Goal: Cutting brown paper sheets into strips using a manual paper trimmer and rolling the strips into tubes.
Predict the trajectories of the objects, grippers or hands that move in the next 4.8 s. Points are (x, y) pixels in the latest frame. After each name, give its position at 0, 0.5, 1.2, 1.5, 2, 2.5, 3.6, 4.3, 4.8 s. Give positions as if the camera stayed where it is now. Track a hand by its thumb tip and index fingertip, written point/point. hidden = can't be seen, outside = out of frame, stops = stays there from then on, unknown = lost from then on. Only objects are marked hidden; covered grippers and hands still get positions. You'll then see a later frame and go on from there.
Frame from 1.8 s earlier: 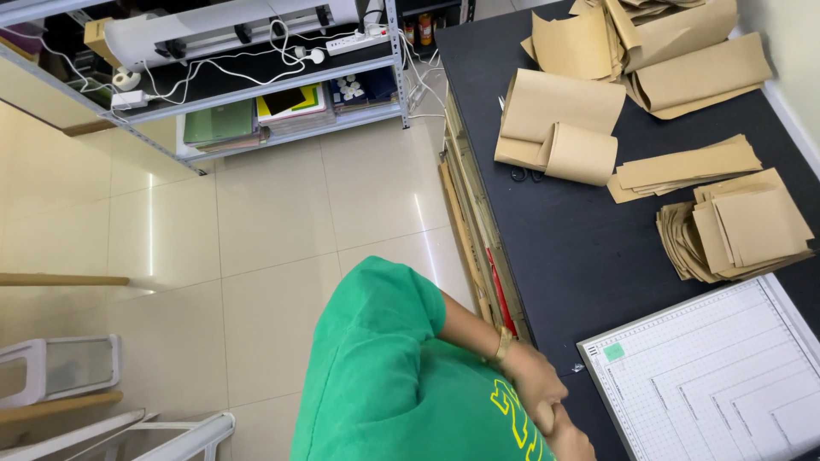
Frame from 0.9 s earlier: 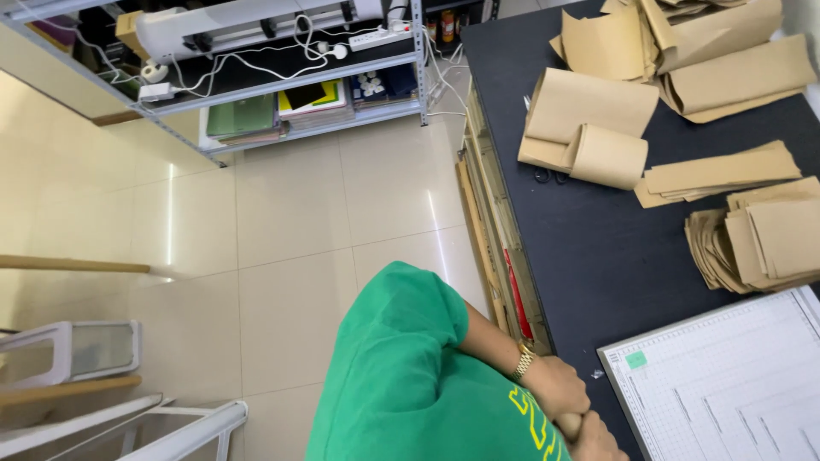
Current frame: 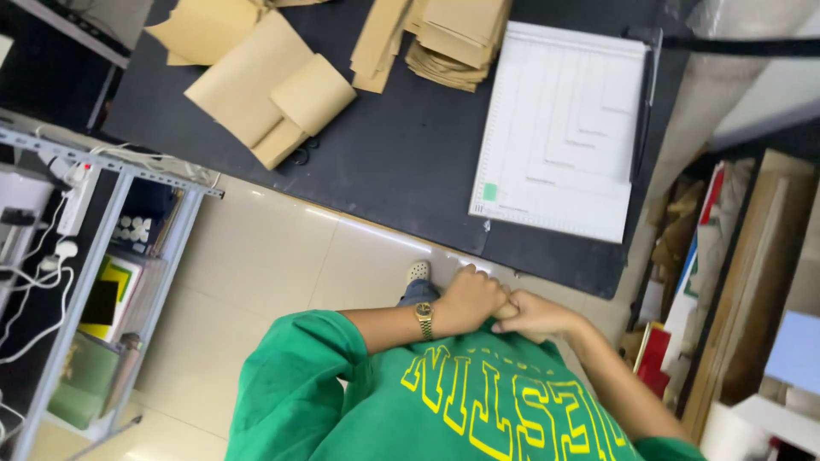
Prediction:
brown paper strip: (506, 309) (506, 287) (509, 273) (502, 267) (512, 267) (506, 246) (536, 251) stops
left hand: (489, 298)/(493, 300) (483, 284)/(492, 276) (497, 264)/(498, 263) (489, 273)/(490, 264) (498, 273)/(498, 257) (503, 257)/(492, 243) (513, 243)/(518, 241) (514, 248)/(517, 241) (513, 249)/(512, 245)
right hand: (490, 327)/(502, 321) (497, 304)/(502, 286) (506, 285)/(511, 274) (506, 277)/(514, 266) (509, 280)/(518, 269) (522, 250)/(522, 242) (535, 263)/(542, 254) (534, 257)/(542, 247) (535, 268)/(540, 259)

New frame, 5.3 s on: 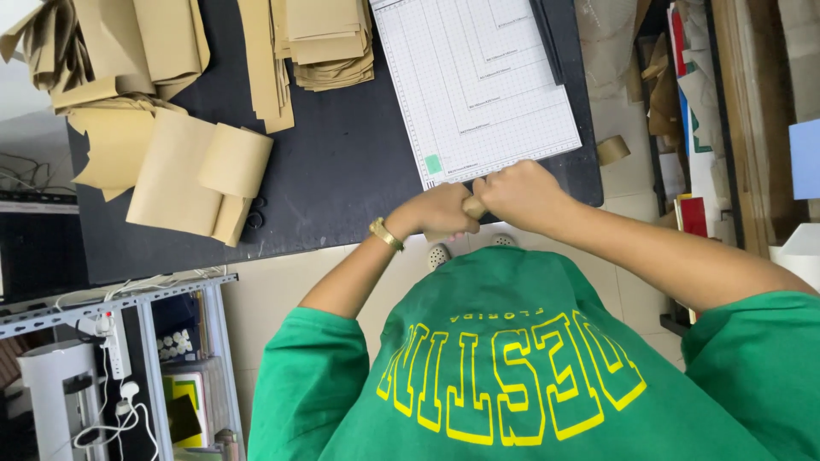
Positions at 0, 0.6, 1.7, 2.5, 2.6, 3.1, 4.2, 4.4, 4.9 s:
brown paper strip: (474, 206) (501, 194) (468, 267) (425, 252) (409, 239) (395, 228) (512, 177) (541, 135) outside
left hand: (479, 226)/(468, 223) (502, 222)/(487, 228) (507, 279)/(491, 267) (452, 261)/(446, 249) (451, 263)/(448, 234) (425, 265)/(409, 199) (421, 179)/(403, 156) (455, 165)/(461, 134) (494, 48)/(495, 22)
right hand: (494, 197)/(495, 193) (594, 119)/(537, 53) (466, 250)/(441, 260) (426, 212)/(429, 230) (416, 232)/(426, 204) (433, 243)/(446, 236) (631, 171)/(633, 166) (653, 123)/(655, 120) outside

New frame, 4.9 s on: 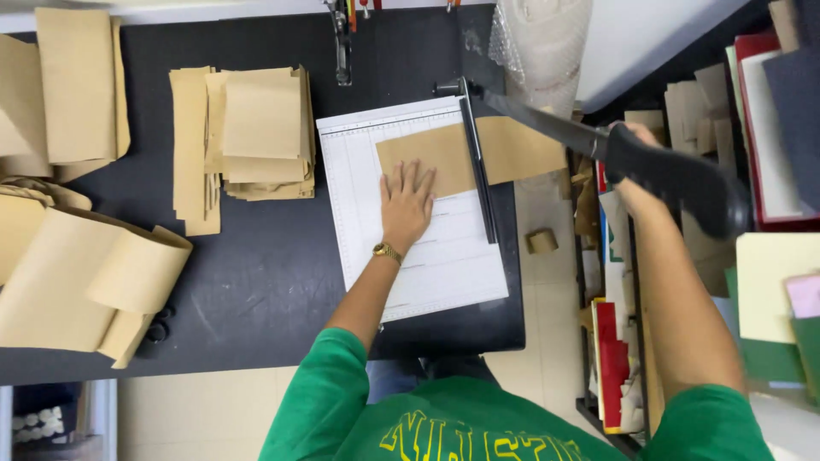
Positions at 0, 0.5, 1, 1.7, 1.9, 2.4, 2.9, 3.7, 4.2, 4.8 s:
brown paper strip: (464, 156) (462, 133) (468, 131) (441, 139) (441, 139) (441, 139) (441, 139) (374, 232) (361, 265) (340, 261)
brown paper cut piece: hidden hidden hidden (530, 138) (522, 135) (538, 78) (433, 225) (405, 283) (379, 308) (362, 303)
black paper trimmer blade arm: (596, 143) (601, 154) (527, 230) (513, 243) (510, 243) (508, 237) (583, 152) (580, 120) stops
left hand: (432, 196)/(436, 171) (435, 171)/(436, 146) (437, 171)/(438, 145) (515, 114)/(506, 99) (509, 106)/(507, 95) (510, 70)/(507, 75) (415, 200)/(419, 186) (379, 278)/(343, 246) (356, 312)/(348, 298) (347, 291)/(337, 281)
right hand: (605, 141)/(611, 138) (648, 207)/(653, 168) (562, 345)/(572, 307) (523, 353)/(532, 321) (519, 351)/(530, 320) (529, 348)/(539, 314) (662, 243)/(720, 205) (445, 327)/(447, 311) (415, 315)/(420, 304) (387, 303)/(401, 280)

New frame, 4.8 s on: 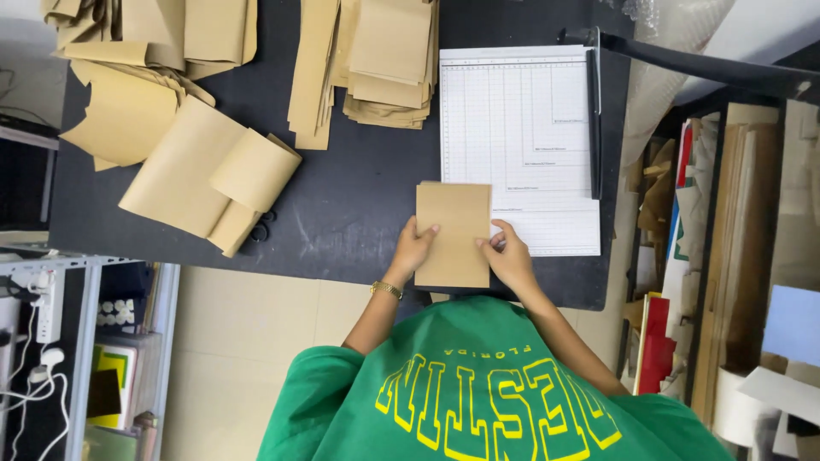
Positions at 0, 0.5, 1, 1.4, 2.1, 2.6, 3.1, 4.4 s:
brown paper cut piece: (454, 237) (422, 217) (368, 42) (394, 46) stops
curled brown paper strip: (252, 178) (252, 178) (252, 178) (252, 178) (252, 178) (252, 178) (260, 171) (362, 219)
left hand: (441, 224)/(427, 215) (408, 204)/(401, 195) (344, 38)/(324, 13) (380, 44)/(354, 14) (417, 67)/(417, 31) (417, 51)/(410, 16) (260, 190)/(208, 160) (339, 240)/(327, 214)
right hand: (479, 241)/(494, 223) (439, 227)/(445, 210) (425, 172)/(453, 144) (495, 227)/(524, 222) (494, 242)/(522, 235) (515, 249)/(537, 238) (483, 221)/(498, 205) (354, 237)/(369, 194)

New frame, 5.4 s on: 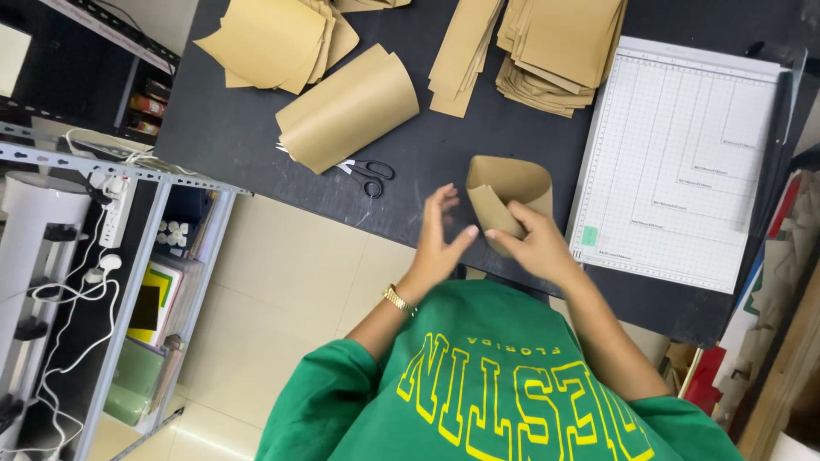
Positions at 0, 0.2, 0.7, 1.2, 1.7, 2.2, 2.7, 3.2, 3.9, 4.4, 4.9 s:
curled brown paper strip: (510, 199) (491, 209) (502, 306) (570, 356) (541, 385) (479, 392) (470, 402) (483, 398) (478, 405) (476, 385) (481, 379)
left hand: (477, 233)/(450, 184) (484, 231)/(444, 183) (470, 299)/(473, 274) (522, 386)/(512, 343) (457, 422)/(461, 404) (499, 454)/(501, 442) (488, 416)/(488, 419) (473, 410)/(471, 405) (508, 436)/(485, 398) (492, 413)/(479, 404) (487, 394)/(486, 400)
right hand: (492, 234)/(503, 232) (469, 246)/(473, 245) (503, 308)/(499, 286) (600, 361)/(602, 325) (622, 345)/(604, 342) (498, 346)/(489, 334) (515, 431)/(483, 414) (495, 402)/(488, 405) (501, 420)/(473, 398) (496, 419)/(490, 391) (495, 434)/(491, 411)

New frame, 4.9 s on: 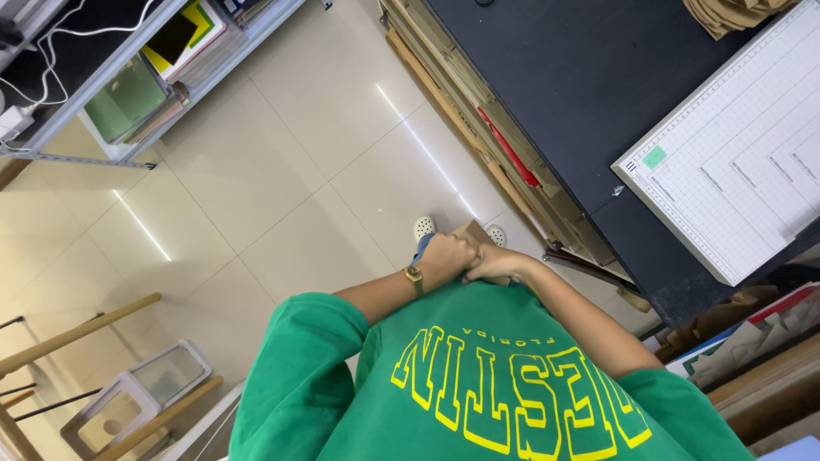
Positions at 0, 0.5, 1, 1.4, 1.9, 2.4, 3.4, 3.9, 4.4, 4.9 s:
curled brown paper strip: (471, 238) (468, 249) (471, 255) (470, 250) (469, 248) (473, 254) (472, 248) (472, 245) (478, 251) (482, 256)
left hand: (467, 254)/(464, 258) (452, 272)/(462, 254) (461, 263)/(460, 258) (457, 265)/(458, 254) (458, 265)/(460, 252) (460, 255)/(460, 251) (471, 257)/(464, 250) (467, 245)/(459, 244) (467, 250)/(466, 248) (473, 252)/(470, 250)
right hand: (458, 283)/(461, 270) (471, 265)/(476, 250) (464, 281)/(474, 270) (467, 273)/(479, 261) (473, 257)/(477, 246) (468, 273)/(472, 260) (480, 259)/(481, 247) (473, 257)/(474, 240) (477, 264)/(482, 252) (480, 270)/(484, 258)

